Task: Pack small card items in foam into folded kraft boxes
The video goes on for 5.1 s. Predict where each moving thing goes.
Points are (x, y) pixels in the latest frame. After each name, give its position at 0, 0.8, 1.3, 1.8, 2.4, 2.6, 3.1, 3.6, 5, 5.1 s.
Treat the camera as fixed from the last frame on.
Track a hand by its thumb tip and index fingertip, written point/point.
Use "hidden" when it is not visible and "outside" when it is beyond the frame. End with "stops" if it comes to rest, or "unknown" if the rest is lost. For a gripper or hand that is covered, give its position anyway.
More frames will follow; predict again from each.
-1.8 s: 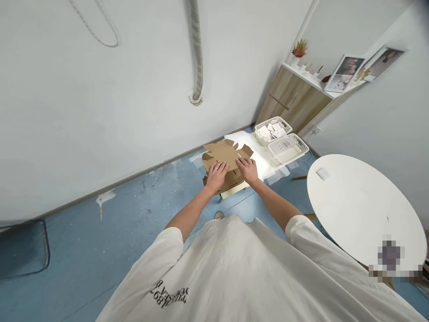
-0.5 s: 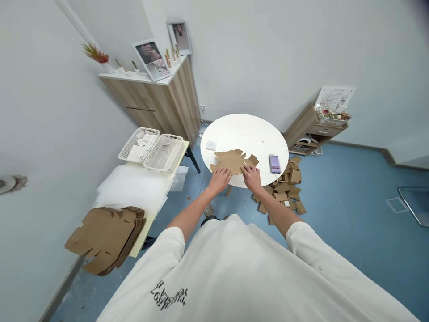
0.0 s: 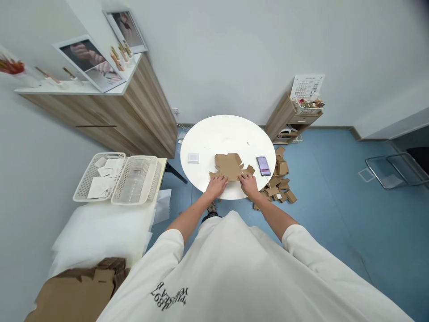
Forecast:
kraft cardboard folding box: (229, 166) (224, 158) stops
left hand: (227, 183)/(228, 178) (215, 173)/(216, 171) (222, 170)/(224, 167) (222, 169)/(225, 161) (223, 169)/(224, 164) (223, 169)/(224, 165) (213, 167)/(213, 159) (217, 168)/(217, 160) (217, 171)/(217, 170) (217, 171)/(217, 170)
right hand: (242, 181)/(238, 177) (231, 173)/(228, 174) (233, 171)/(229, 170) (234, 153)/(232, 154) (237, 153)/(235, 155) (227, 165)/(228, 157) (229, 170)/(228, 157) stops

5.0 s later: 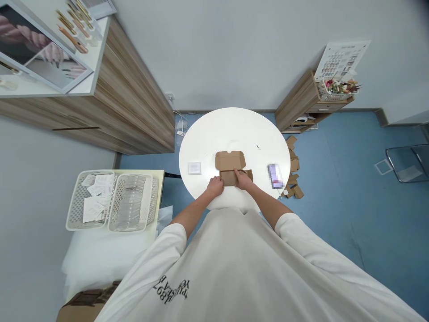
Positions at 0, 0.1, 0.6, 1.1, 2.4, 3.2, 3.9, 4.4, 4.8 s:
left hand: (223, 187)/(223, 184) (223, 187)/(223, 183) (223, 186)/(227, 174) (223, 187)/(228, 172) (223, 187)/(227, 172) (223, 187)/(227, 172) (224, 186)/(227, 173) (194, 169)/(187, 169) (196, 169)/(190, 168)
right hand: (236, 187)/(235, 168) (236, 186)/(235, 168) (236, 185)/(235, 168) (250, 183)/(255, 175) (238, 183)/(242, 178) (237, 187)/(239, 182) (240, 185)/(237, 172) stops

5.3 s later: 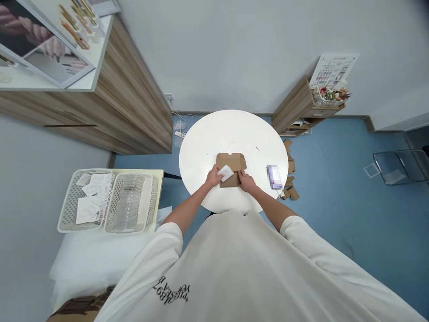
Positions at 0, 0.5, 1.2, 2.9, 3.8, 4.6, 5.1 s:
small white card packet: (225, 173) (234, 180) (234, 179) hidden hidden hidden hidden
left hand: (222, 175)/(220, 170) (231, 180)/(233, 177) (228, 182)/(232, 179) (220, 178)/(221, 174) (221, 189)/(220, 175) (217, 174)/(220, 168) (217, 174)/(221, 170)

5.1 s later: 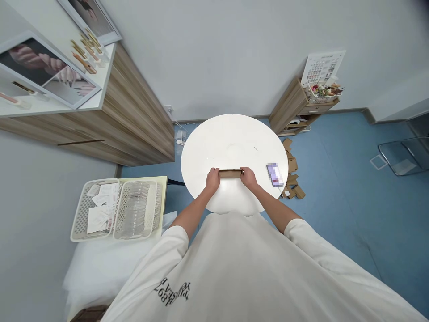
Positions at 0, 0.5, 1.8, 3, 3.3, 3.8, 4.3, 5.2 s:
kraft cardboard folding box: (230, 174) (230, 173) (229, 181) (265, 175) (298, 179) hidden hidden hidden
left hand: (217, 175)/(221, 172) (219, 177)/(222, 170) (220, 190)/(220, 182) (258, 185)/(253, 171) (291, 188)/(288, 174) (308, 187)/(305, 173) (298, 187)/(295, 174) (242, 200)/(235, 188)
right hand: (244, 174)/(240, 169) (242, 175)/(239, 168) (239, 185)/(242, 177) (274, 185)/(274, 180) (307, 187)/(306, 184) (315, 189)/(312, 184) (310, 191)/(307, 186) (257, 194)/(254, 188)

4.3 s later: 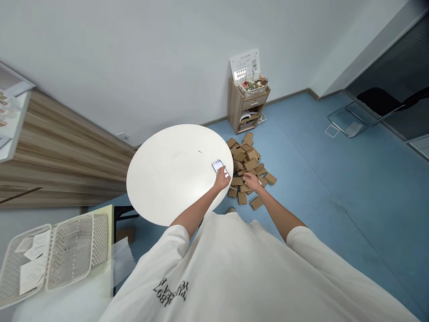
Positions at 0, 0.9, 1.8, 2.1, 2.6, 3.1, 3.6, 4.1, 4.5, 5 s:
small clear plastic case: hidden hidden hidden hidden hidden hidden hidden (70, 230) (72, 227) (102, 232)
left hand: (230, 177)/(226, 166) (175, 207)/(169, 197) (84, 284)/(79, 275) (71, 276)/(68, 265) (69, 239)/(66, 229) (69, 245)/(66, 233) (68, 246)/(67, 234) (73, 246)/(71, 233) (68, 247)/(62, 237) (101, 240)/(93, 229)
right hand: (243, 177)/(243, 173) (189, 196)/(189, 191) (93, 258)/(95, 252) (80, 248)/(80, 244) (71, 227)/(68, 226) (71, 227)/(71, 227) (67, 232)/(72, 228) (65, 231)/(71, 228) (64, 229)/(72, 224) (104, 231)/(109, 227)

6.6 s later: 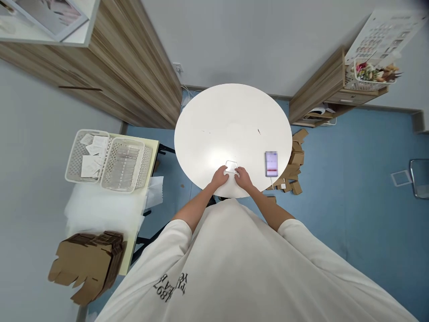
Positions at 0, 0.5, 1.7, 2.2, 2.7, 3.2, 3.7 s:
left hand: (226, 175)/(228, 168) (228, 179)/(229, 172) (220, 178)/(223, 168) (222, 166)/(223, 163) stops
right hand: (237, 175)/(234, 170) (237, 172)/(233, 164) (231, 178)/(230, 170) (233, 167)/(230, 167) (234, 166)/(231, 169) (234, 165)/(230, 167) (234, 169)/(230, 169)

